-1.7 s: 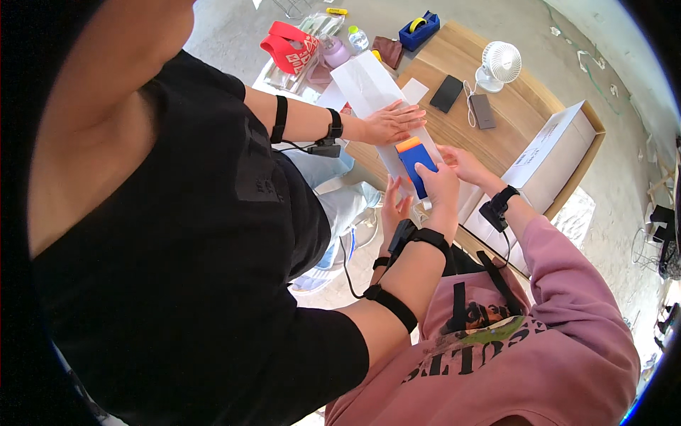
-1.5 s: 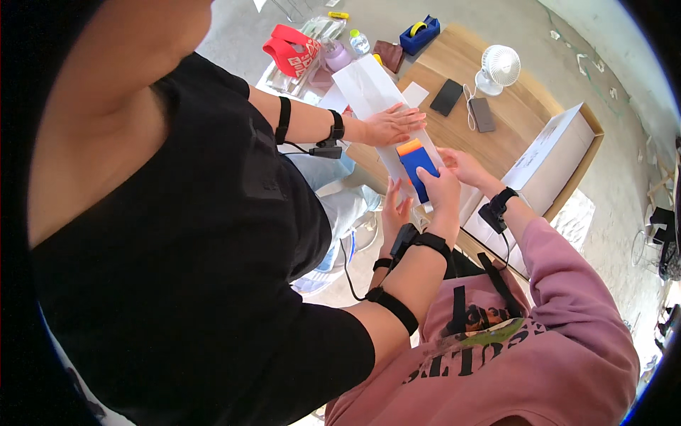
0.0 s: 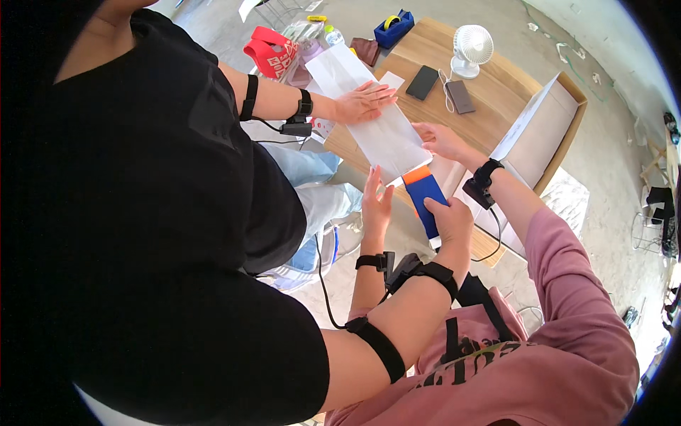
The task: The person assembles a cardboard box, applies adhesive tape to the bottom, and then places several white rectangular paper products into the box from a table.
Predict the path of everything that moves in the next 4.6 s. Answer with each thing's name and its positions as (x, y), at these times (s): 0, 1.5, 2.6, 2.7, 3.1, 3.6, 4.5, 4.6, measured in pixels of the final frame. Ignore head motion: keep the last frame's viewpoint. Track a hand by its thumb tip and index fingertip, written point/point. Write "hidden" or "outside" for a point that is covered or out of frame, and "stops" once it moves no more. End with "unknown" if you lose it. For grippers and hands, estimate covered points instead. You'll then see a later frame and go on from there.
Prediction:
long white cardboard box: (369, 115) (368, 117) (360, 111) (358, 108) (352, 101) (355, 98) (353, 88) (352, 88)
left hand: (446, 224)/(442, 212) (456, 223)/(453, 225) (422, 173)/(419, 164) (422, 180)/(429, 179) (403, 179)/(409, 176) (400, 192)/(396, 192) (363, 235)/(370, 245) (358, 235)/(364, 246)
right hand: (424, 147)/(411, 126) (423, 147)/(410, 125) (433, 165)/(424, 151) (430, 165)/(423, 145) (418, 152)/(413, 131) (426, 152)/(417, 130) (437, 160)/(429, 144) (437, 155)/(429, 141)

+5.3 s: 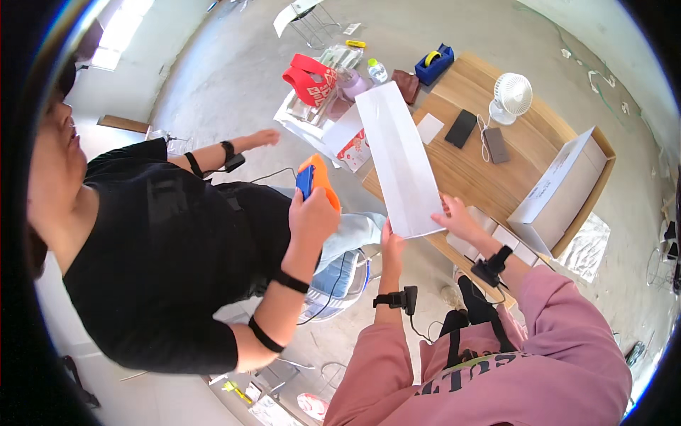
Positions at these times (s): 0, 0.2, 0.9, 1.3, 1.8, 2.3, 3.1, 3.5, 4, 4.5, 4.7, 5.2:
long white cardboard box: (401, 160) (400, 178) (420, 213) (426, 211) (417, 195) (420, 201) (427, 209) (427, 210) (430, 203) (434, 207) (441, 216) (406, 255)
left hand: (400, 234)/(394, 218) (393, 243)/(380, 235) (385, 274)/(373, 258) (382, 258)/(373, 244) (411, 202)/(398, 184) (404, 213)/(394, 199) (418, 232)/(400, 205) (421, 222)/(403, 203) (426, 204)/(403, 196) (421, 216)/(413, 196) (428, 223)/(419, 203) (393, 268)/(379, 252)
right hand: (433, 217)/(437, 197) (420, 255)/(427, 227) (444, 217)/(441, 197) (456, 160)/(463, 143) (438, 180)/(445, 163) (438, 205)/(444, 184) (445, 215)/(451, 194) (445, 215)/(451, 195) (445, 212)/(455, 183) (455, 208)/(469, 187) (458, 217)/(469, 196) (417, 277)/(436, 248)

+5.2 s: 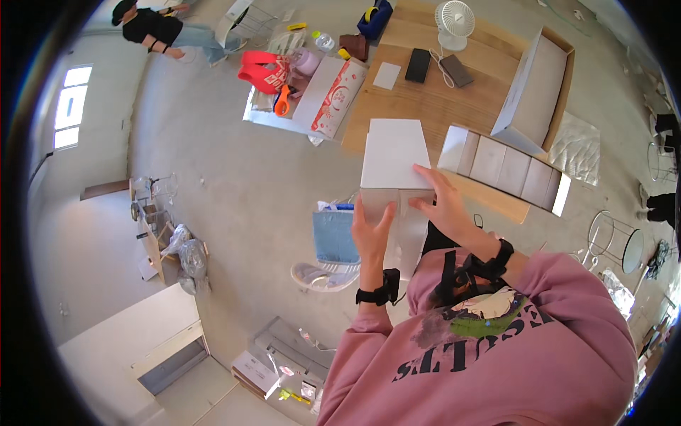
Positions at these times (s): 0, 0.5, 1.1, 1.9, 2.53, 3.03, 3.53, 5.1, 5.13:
long white cardboard box: (397, 186) (410, 248) (481, 351) (579, 388) (600, 337) (618, 301) (662, 210) hidden hidden
left hand: (389, 205)/(371, 194) (395, 274)/(362, 246) (443, 343)/(443, 324) (545, 379)/(572, 371) (602, 282)/(601, 267) (624, 197)/(618, 204) (641, 146)/(637, 155) unknown
right hand: (414, 202)/(421, 168) (430, 281)/(447, 242) (474, 379)/(505, 376) (558, 407)/(577, 407) (549, 374)/(555, 372) (630, 305)/(639, 291) (674, 230)/(678, 214) unknown

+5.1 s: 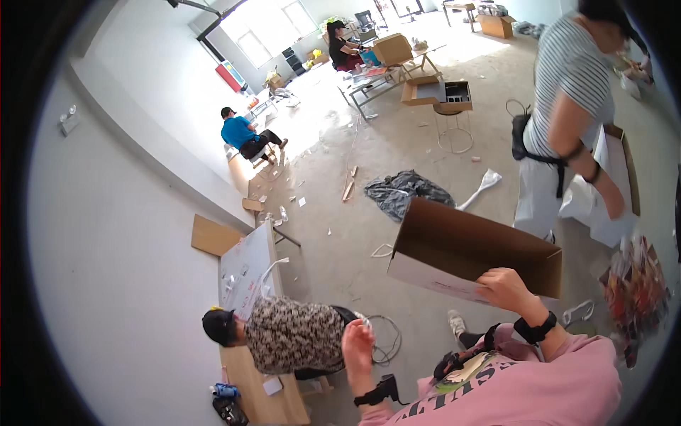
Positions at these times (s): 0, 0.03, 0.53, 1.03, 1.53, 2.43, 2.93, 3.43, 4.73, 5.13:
long white cardboard box: (473, 253) (463, 243) (352, 169) (336, 122) (291, 105) (281, 89) (273, 86) (268, 88) (252, 126) (253, 128)
left hand: (352, 326)/(360, 323) (345, 318)/(352, 315) (249, 198)/(253, 180) (247, 117)/(247, 107) (245, 105)/(245, 99) (250, 96)/(253, 96) (267, 96)/(269, 100) (265, 100)/(264, 104) (262, 116)/(263, 118) (264, 117)/(265, 118)
right hand: (479, 291)/(482, 288) (471, 281)/(474, 278) (387, 183)/(389, 179) (355, 133)/(357, 131) (308, 111)/(310, 109) (285, 94)/(285, 94) (281, 89)/(281, 89) (274, 88)/(274, 89) (242, 112)/(240, 113) (236, 120)/(234, 122)

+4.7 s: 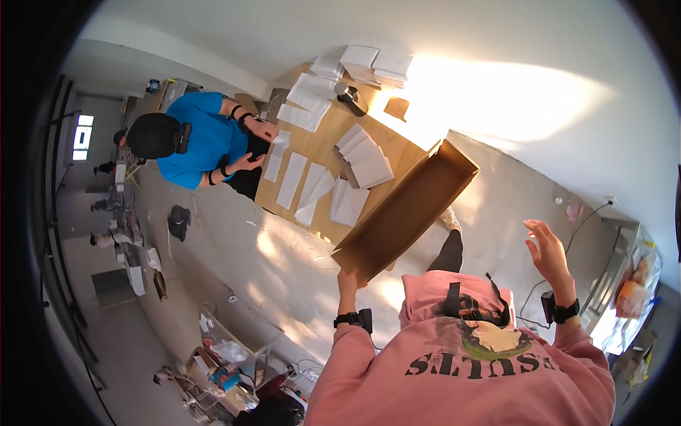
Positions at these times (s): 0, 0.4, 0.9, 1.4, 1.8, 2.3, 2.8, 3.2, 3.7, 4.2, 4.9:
long white cardboard box: (406, 211) (392, 203) (397, 206) (397, 206) (397, 206) (397, 206) (397, 206) (397, 206) (397, 206) (397, 206) (411, 188)
short stack of small white boxes: (397, 108) (397, 108) (425, 115) (427, 117) (426, 114) (429, 119) (427, 108) (423, 110) (429, 92) (392, 112) (361, 232)
left hand: (355, 268)/(355, 264) (351, 270)/(351, 268) (426, 264)/(428, 261) (450, 123)/(437, 137) (429, 128)/(426, 134) (440, 132)/(430, 135) (439, 117)/(418, 123) (439, 120)/(412, 126) (450, 97)/(422, 109) (400, 113)/(370, 146) (362, 261)/(362, 260)
right hand: (529, 243)/(528, 226) (510, 166)/(503, 150) (444, 118)/(440, 109) (437, 119)/(435, 113) (436, 118)/(432, 112) (435, 120)/(430, 112) (439, 116)/(420, 98) (441, 119)/(421, 100) (454, 94)/(433, 88) (410, 104)/(402, 109) (363, 223)/(369, 226)

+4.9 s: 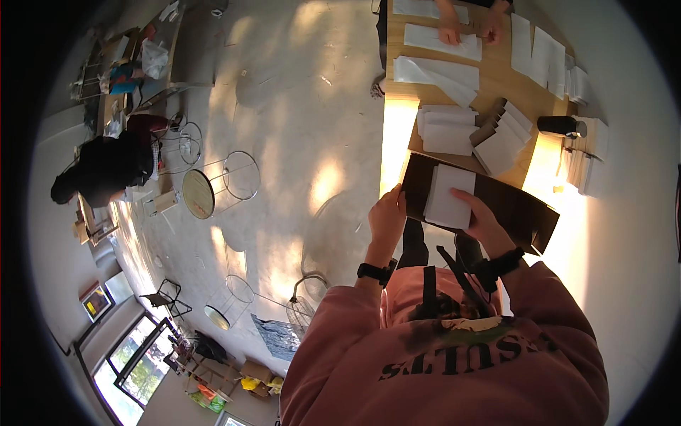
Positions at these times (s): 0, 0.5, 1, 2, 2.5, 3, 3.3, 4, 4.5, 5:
short stack of small white boxes: (450, 196) (416, 187) stops
tall stack of small white boxes: (583, 171) (583, 171) (583, 171) (583, 171) (583, 171) (570, 178) (567, 179) (566, 182) (593, 237) (507, 242)
left hand: (402, 194)/(399, 189) (400, 202)/(397, 193) (400, 202)/(398, 192) (533, 210)/(531, 180) (557, 161)/(550, 162) (555, 157)/(552, 161) (553, 156)/(556, 163) (549, 161)/(550, 167) (577, 217)/(569, 203) (470, 229)/(471, 222)
right hand: (457, 190)/(448, 190) (424, 179)/(418, 175) (414, 181)/(420, 167) (591, 229)/(588, 217) (581, 203)/(577, 201) (572, 192)/(564, 185) (562, 192)/(553, 185) (567, 185)/(556, 179) (575, 240)/(563, 229) (505, 244)/(492, 233)

